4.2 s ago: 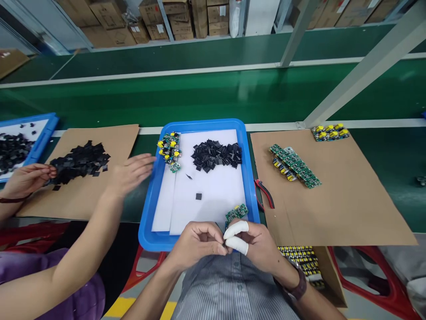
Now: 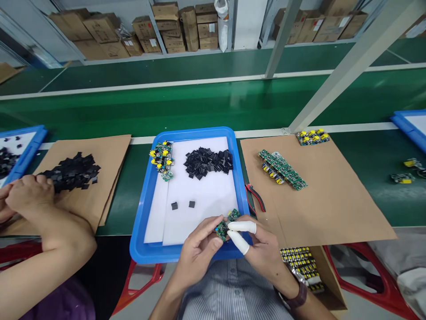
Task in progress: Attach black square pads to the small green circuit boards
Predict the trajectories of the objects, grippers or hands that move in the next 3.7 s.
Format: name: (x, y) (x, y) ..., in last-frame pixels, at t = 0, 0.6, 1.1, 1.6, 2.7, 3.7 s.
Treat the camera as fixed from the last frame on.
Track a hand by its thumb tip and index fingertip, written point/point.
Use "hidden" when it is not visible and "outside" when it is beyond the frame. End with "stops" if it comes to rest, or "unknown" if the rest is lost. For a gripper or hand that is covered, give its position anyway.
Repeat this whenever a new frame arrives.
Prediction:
left hand: (220, 238)/(224, 218) (224, 244)/(222, 228) (221, 240)/(220, 224) (219, 237)/(219, 222) (222, 240)/(215, 219) (216, 242)/(216, 225)
right hand: (234, 234)/(229, 229) (232, 236)/(225, 236) (228, 237)/(222, 232) (229, 240)/(217, 228) (227, 235)/(220, 225) (229, 236)/(232, 228)

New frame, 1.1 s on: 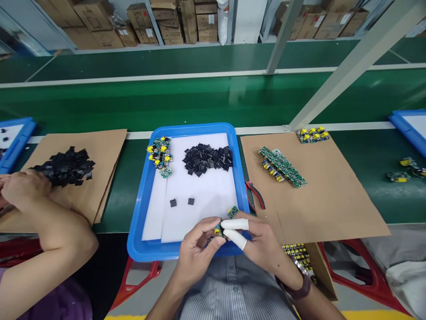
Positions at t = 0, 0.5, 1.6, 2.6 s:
black square pad: (222, 228) (219, 227) (218, 224) (232, 228)
right hand: (229, 235)/(222, 230) (229, 238)/(218, 226) (227, 233)/(220, 222) (229, 234)/(233, 226)

